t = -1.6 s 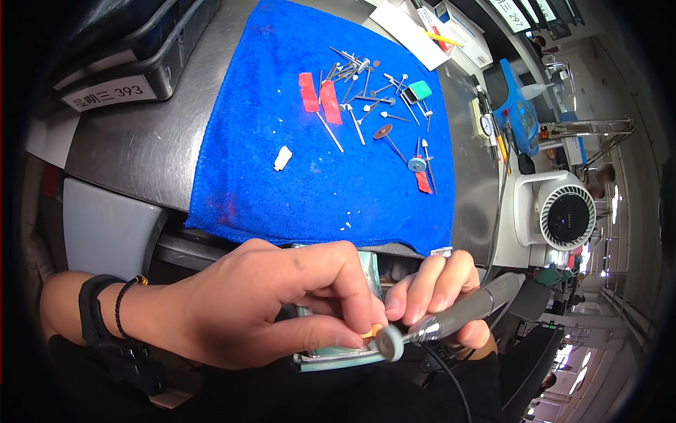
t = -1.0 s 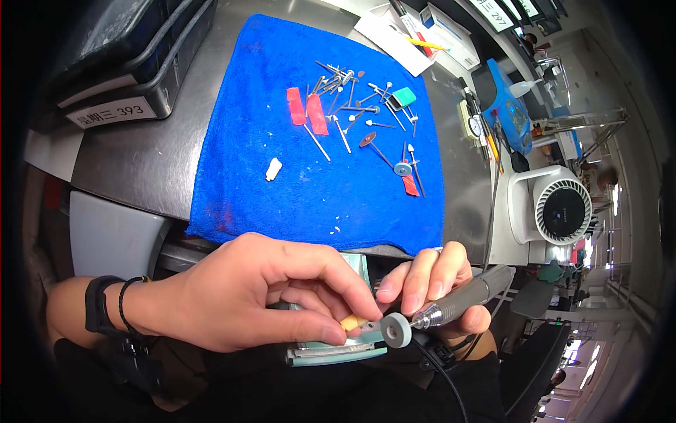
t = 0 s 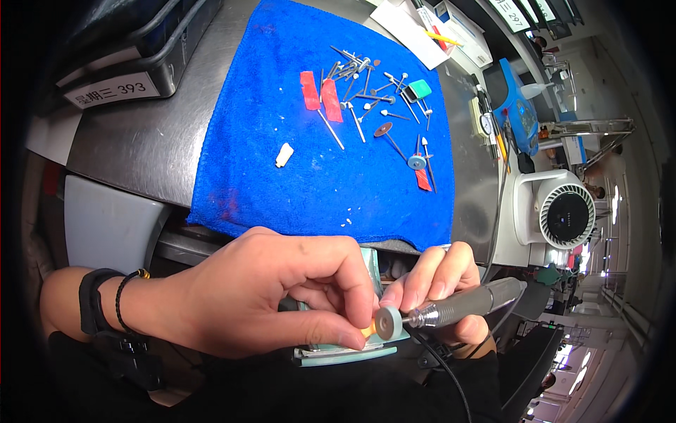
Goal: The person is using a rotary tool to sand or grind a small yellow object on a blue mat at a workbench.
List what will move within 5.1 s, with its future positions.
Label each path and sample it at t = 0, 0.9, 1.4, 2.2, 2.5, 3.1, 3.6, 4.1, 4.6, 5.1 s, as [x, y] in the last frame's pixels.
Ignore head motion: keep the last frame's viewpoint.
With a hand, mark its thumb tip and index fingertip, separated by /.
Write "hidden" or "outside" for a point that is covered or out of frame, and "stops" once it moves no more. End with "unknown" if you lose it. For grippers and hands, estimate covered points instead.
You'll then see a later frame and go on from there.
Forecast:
left hand: [351, 343]/[351, 321] [351, 344]/[350, 321] [350, 343]/[350, 319] [348, 340]/[350, 315] [347, 341]/[365, 305] [350, 347]/[351, 313] [350, 349]/[351, 315] [351, 350]/[352, 316] [349, 349]/[348, 318] [348, 349]/[346, 321]
right hand: [475, 331]/[442, 296] [474, 330]/[440, 293] [473, 332]/[443, 296] [476, 329]/[442, 294] [494, 315]/[457, 289] [476, 330]/[442, 297] unknown

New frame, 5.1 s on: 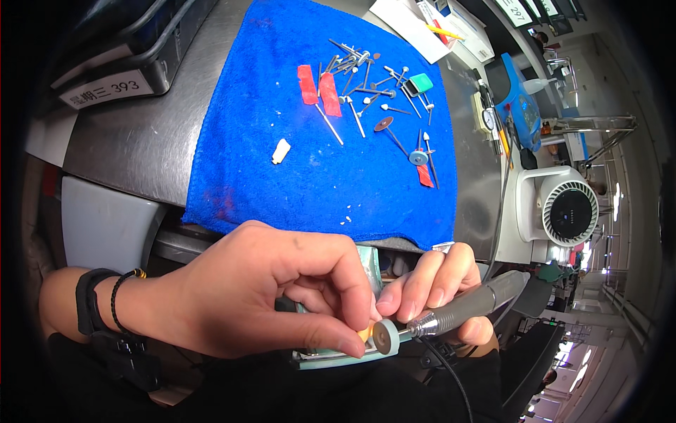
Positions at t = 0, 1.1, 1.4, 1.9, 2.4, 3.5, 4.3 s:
left hand: [347, 352]/[345, 324] [349, 352]/[347, 324] [346, 351]/[346, 325] [348, 345]/[360, 312] [342, 351]/[363, 310] [347, 350]/[352, 311] [346, 349]/[347, 319]

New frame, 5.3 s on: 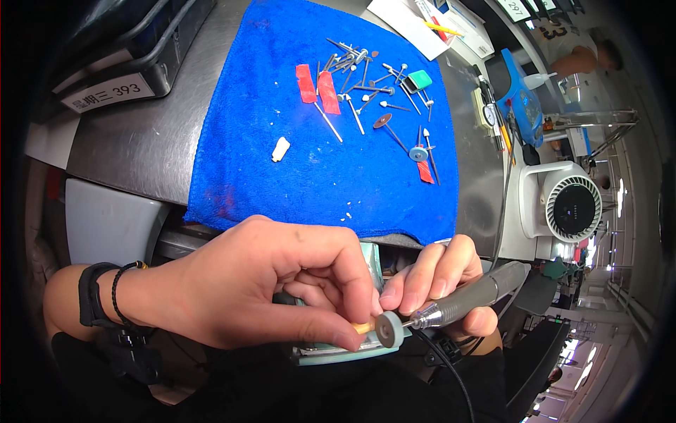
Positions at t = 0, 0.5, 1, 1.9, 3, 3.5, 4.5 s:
grey rotary handpiece with grinding wheel: [465, 299] [464, 302] [473, 298] [465, 305] [470, 305] [475, 294] [484, 274]
small yellow dental die: [364, 328] [365, 328] [363, 324] [363, 329] [365, 328] [366, 327] [292, 271]
left hand: [347, 346]/[348, 316] [347, 346]/[346, 319] [344, 349]/[363, 316] [345, 349]/[347, 320] [344, 343]/[352, 316] [348, 341]/[351, 316] [291, 281]/[291, 254]
right hand: [486, 321]/[448, 291] [481, 327]/[443, 293] [497, 319]/[464, 289] [479, 331]/[444, 295] [478, 327]/[446, 295] unknown

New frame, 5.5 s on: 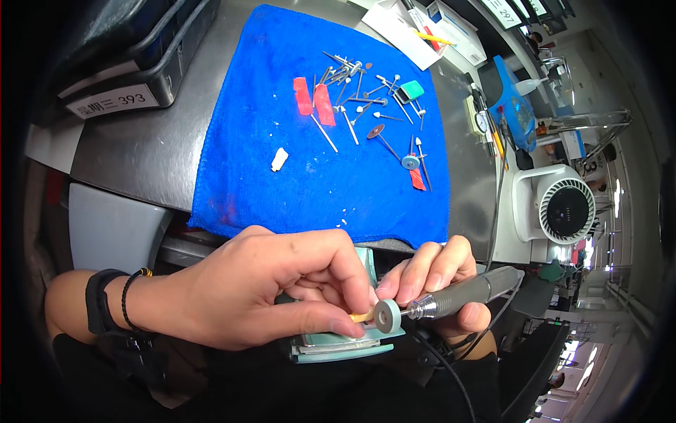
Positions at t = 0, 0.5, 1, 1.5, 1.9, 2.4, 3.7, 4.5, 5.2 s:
left hand: [347, 331]/[349, 301] [352, 337]/[340, 315] [353, 341]/[340, 315] [352, 341]/[340, 315] [351, 342]/[340, 315] [348, 341]/[338, 316] [345, 338]/[350, 311] [348, 339]/[345, 314] [340, 341]/[352, 313]
right hand: [476, 313]/[440, 284] [471, 323]/[438, 290] [471, 324]/[440, 292] [471, 321]/[441, 289] [473, 319]/[439, 286] [471, 320]/[437, 286] [470, 326]/[433, 291] [473, 322]/[435, 290] [485, 317]/[449, 288]

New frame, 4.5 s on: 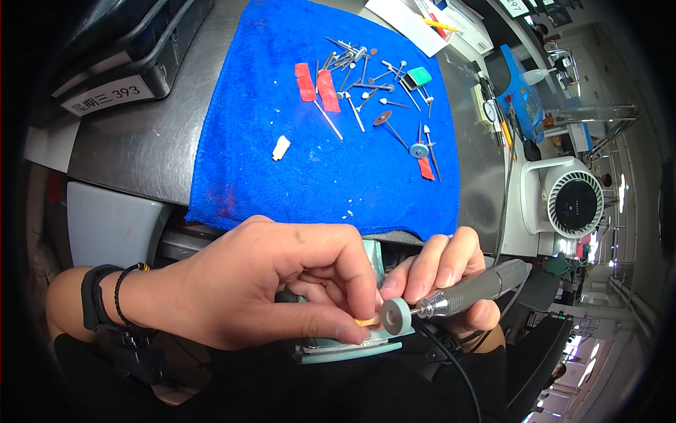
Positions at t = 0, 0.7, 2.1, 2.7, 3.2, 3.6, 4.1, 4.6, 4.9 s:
grey rotary handpiece with grinding wheel: [469, 292] [474, 296] [467, 300] [474, 297] [466, 301] [465, 302] [467, 303] [466, 306] [467, 296]
right hand: [484, 320]/[446, 286] [497, 315]/[461, 284] [481, 327]/[443, 290] [496, 316]/[462, 288] [481, 329]/[443, 288] [478, 327]/[442, 287] [478, 328]/[444, 288] [477, 328]/[445, 289] [481, 322]/[447, 286]

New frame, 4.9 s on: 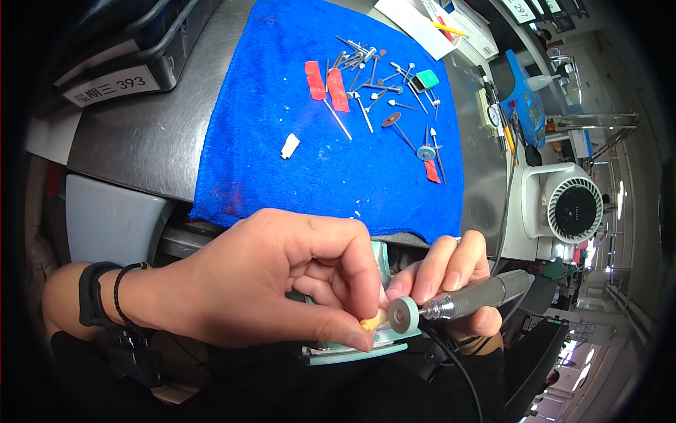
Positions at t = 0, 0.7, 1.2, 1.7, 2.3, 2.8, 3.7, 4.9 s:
left hand: [358, 344]/[357, 310] [359, 347]/[357, 313] [357, 342]/[364, 316] [354, 340]/[381, 299] [355, 346]/[383, 304] [358, 342]/[385, 300] [360, 353]/[361, 322] unknown
right hand: [487, 324]/[455, 289] [484, 328]/[454, 291] [503, 315]/[473, 280] [499, 318]/[470, 285] [498, 321]/[467, 287] [507, 322]/[473, 286] [485, 327]/[459, 295] [492, 325]/[463, 293]

